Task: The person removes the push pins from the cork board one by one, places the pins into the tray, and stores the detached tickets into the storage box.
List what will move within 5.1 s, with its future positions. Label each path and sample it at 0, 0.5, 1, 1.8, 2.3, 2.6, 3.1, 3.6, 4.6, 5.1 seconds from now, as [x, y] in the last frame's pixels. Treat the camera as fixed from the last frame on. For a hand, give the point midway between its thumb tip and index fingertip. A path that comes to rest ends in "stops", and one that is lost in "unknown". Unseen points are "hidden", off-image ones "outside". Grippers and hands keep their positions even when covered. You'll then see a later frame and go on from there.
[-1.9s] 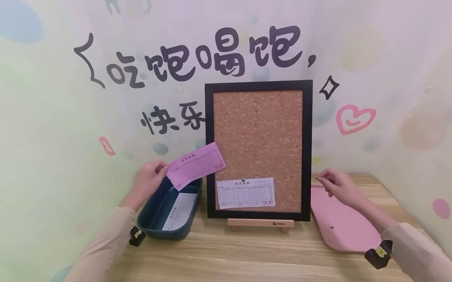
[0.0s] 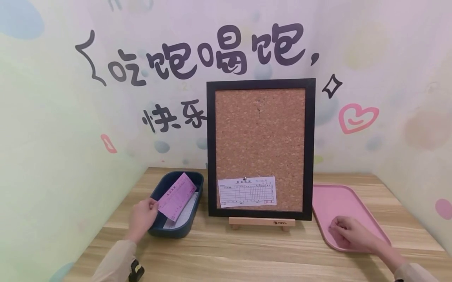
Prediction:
pink ticket: [177, 197] [181, 202] [183, 204] [182, 208] stops
left hand: [156, 204] [163, 208] [168, 211] [174, 203] [203, 189] [208, 183] [213, 188] [215, 190] stops
right hand: [330, 229] [330, 232] [330, 231] [331, 226] [324, 204] [305, 193] [277, 184] [260, 185] [248, 179] [245, 179]

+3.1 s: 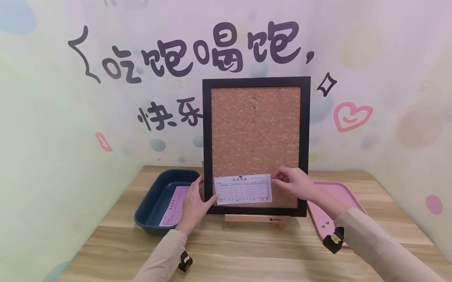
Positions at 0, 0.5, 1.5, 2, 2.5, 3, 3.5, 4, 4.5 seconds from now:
right hand: [272, 181] [256, 182] [244, 177] [241, 177] [241, 178] [241, 178] [241, 179] [241, 179] [245, 181]

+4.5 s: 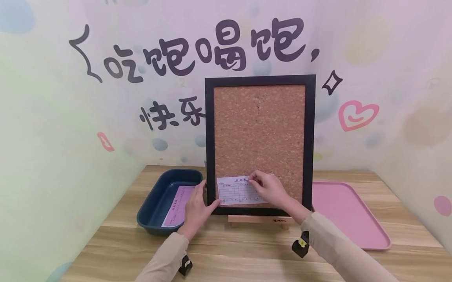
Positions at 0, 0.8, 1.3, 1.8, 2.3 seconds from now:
left hand: [213, 189] [219, 177] [224, 180] [223, 185] [222, 184]

